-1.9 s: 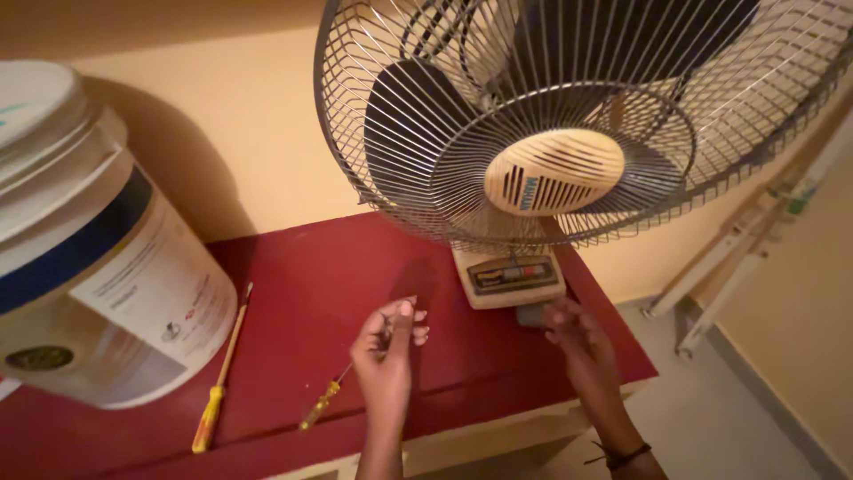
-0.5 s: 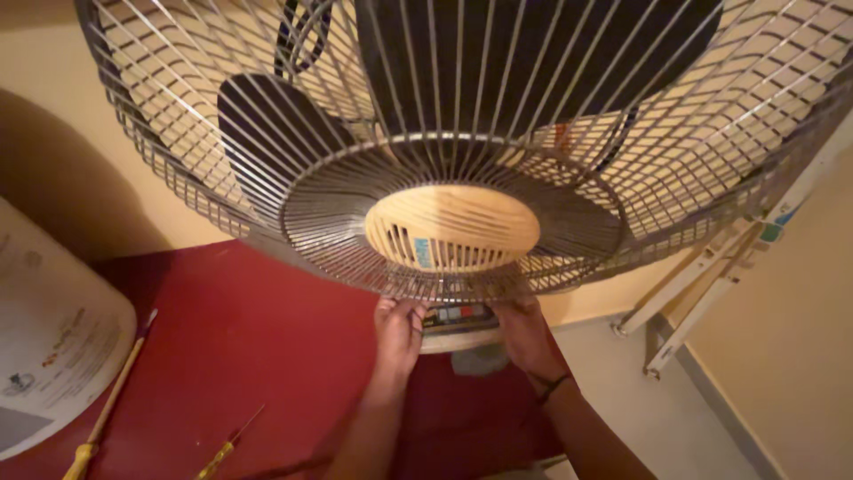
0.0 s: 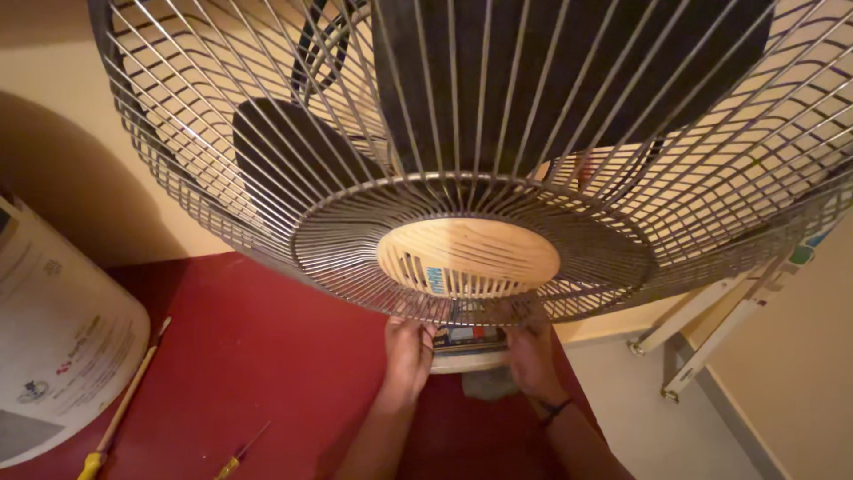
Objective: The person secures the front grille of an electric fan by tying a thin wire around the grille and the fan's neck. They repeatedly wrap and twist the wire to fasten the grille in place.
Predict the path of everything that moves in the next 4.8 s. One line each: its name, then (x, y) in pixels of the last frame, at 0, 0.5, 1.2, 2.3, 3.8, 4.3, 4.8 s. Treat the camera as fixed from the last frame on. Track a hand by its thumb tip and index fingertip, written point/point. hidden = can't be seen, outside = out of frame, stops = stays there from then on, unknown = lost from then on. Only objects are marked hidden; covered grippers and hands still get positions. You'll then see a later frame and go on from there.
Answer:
round wire front fan grille: (467, 207) (474, 215) (514, 221) (523, 240) stops
left hand: (426, 313)/(424, 304) (422, 311)/(418, 301) (428, 303)/(428, 294) (426, 316)/(426, 299) (437, 324)/(437, 308) (436, 330)/(435, 314) (437, 322)/(438, 311)
right hand: (508, 322)/(513, 287) (504, 308)/(506, 290) (513, 316)/(521, 298) (512, 313)/(504, 298) (489, 344)/(491, 324) (487, 344)/(489, 319) (488, 343)/(485, 332)

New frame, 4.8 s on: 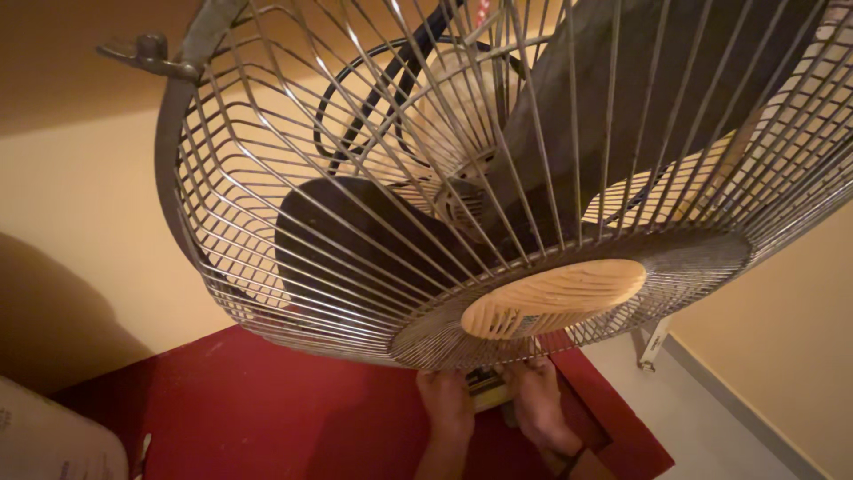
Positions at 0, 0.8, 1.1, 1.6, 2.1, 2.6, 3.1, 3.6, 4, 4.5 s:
right hand: (506, 358)/(500, 348) (498, 349)/(499, 336) (498, 353)/(501, 334) (499, 351)/(493, 340) (512, 347)/(505, 329) (523, 329)/(509, 321) (526, 341)/(507, 330) (525, 346)/(507, 332) (530, 348)/(507, 331) (532, 345)/(509, 329)

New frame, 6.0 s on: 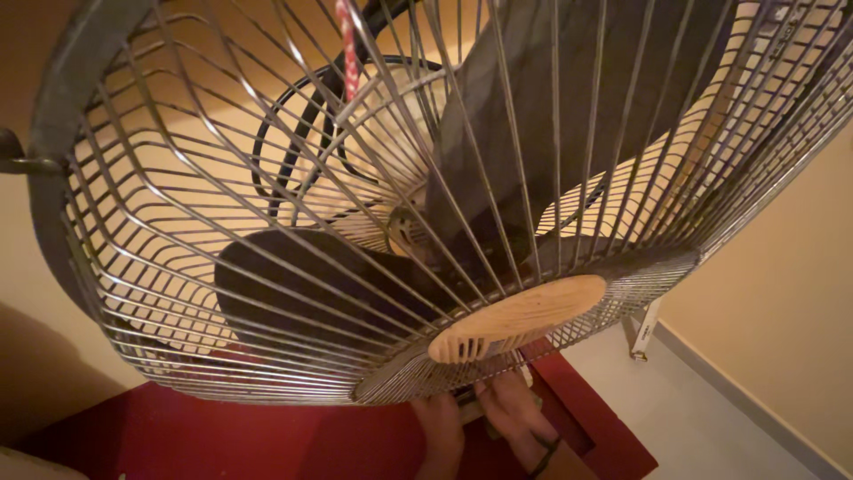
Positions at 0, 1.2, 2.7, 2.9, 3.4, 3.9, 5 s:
round wire front fan grille: (493, 271) (508, 274) (508, 274) (508, 274) (508, 274) (508, 274) (476, 294)
left hand: (438, 371)/(431, 356) (426, 365)/(425, 353) (506, 390)/(508, 379) (489, 394)/(493, 382) (355, 436)/(366, 419) (207, 454)/(229, 430) (211, 383)/(229, 360)
right hand: (489, 362)/(487, 344) (571, 348)/(560, 331) (653, 368)/(625, 351) (626, 367)/(600, 350) (519, 395)/(502, 382) (409, 425)/(388, 412) (384, 393)/(332, 374)

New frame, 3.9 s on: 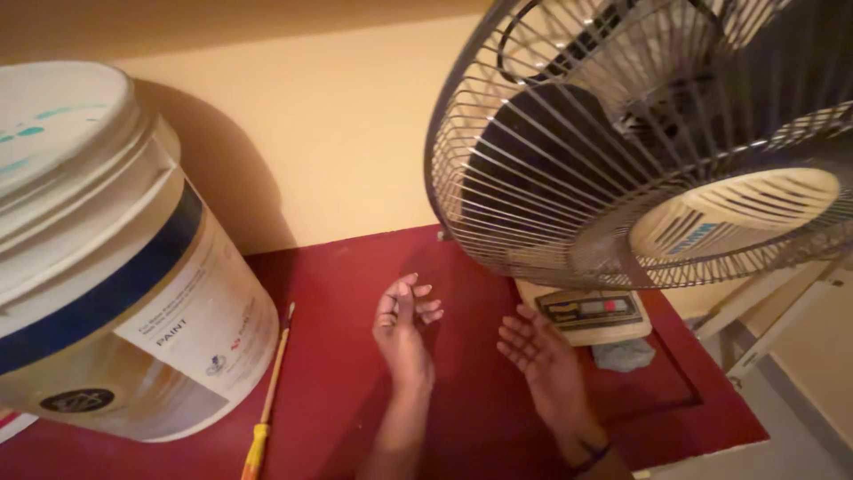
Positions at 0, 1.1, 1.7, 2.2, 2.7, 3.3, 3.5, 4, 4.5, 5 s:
round wire front fan grille: (706, 180) (674, 185) (682, 189) (693, 194) (696, 196) (688, 193) (691, 198) (693, 198) (699, 182) (721, 193)
left hand: (402, 287)/(413, 279) (426, 230)/(438, 219) (434, 235)/(441, 222) (437, 250)/(436, 230) (405, 247)/(437, 239) (451, 281)/(457, 245) (457, 270)/(462, 244) (460, 274)/(463, 236) (455, 278)/(454, 249) (461, 272)/(454, 250)
right hand: (542, 321)/(521, 310) (535, 284)/(495, 259) (556, 277)/(505, 261) (556, 284)/(500, 270) (552, 290)/(503, 277) (558, 283)/(500, 273) (553, 284)/(500, 272) (557, 287)/(501, 277) (590, 282)/(525, 257) (600, 305)/(545, 293)

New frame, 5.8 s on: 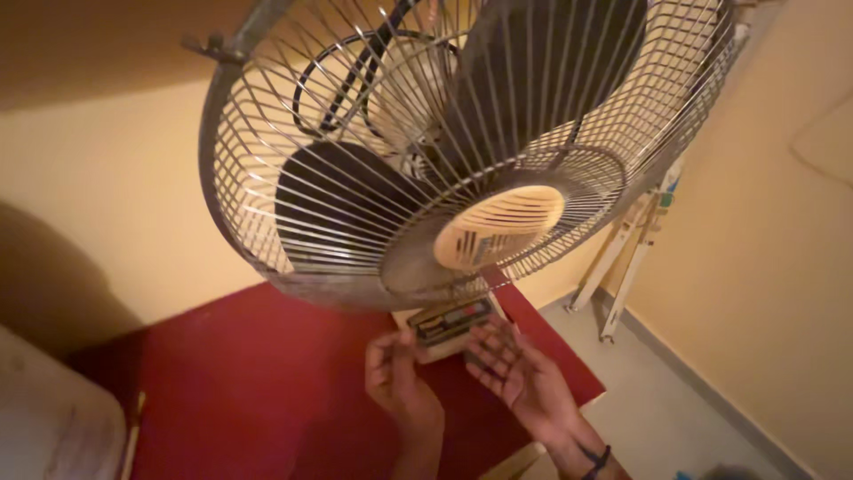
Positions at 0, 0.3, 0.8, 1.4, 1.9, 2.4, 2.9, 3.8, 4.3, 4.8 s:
round wire front fan grille: (486, 200) (486, 200) (486, 200) (486, 200) (496, 210) (497, 215) stops
thin red and white wire: (433, 13) (433, 13) (433, 13) (433, 13) outside outside outside outside outside outside
left hand: (404, 340)/(408, 340) (494, 326)/(491, 320) (565, 329)/(560, 342) (605, 186)/(584, 171) outside outside outside outside outside outside
right hand: (520, 332)/(491, 320) (585, 326)/(552, 315) (624, 348)/(615, 288) (695, 158)/(706, 11) outside outside outside outside outside outside

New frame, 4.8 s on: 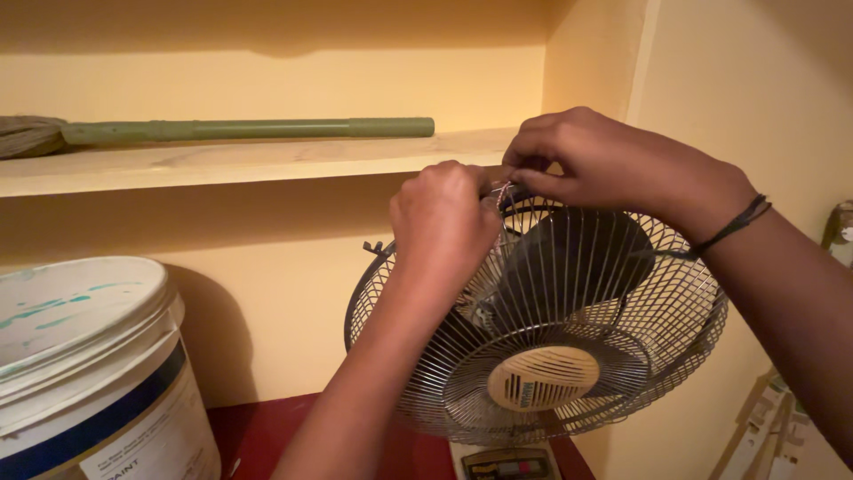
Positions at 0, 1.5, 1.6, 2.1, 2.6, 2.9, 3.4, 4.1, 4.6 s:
right hand: (517, 185)/(511, 172) (516, 187)/(519, 167) (512, 184)/(520, 170) (537, 177)/(536, 166) (510, 188)/(516, 175) (529, 195)/(525, 176) (518, 191)/(519, 173) (517, 196)/(523, 185) (521, 193)/(525, 183)

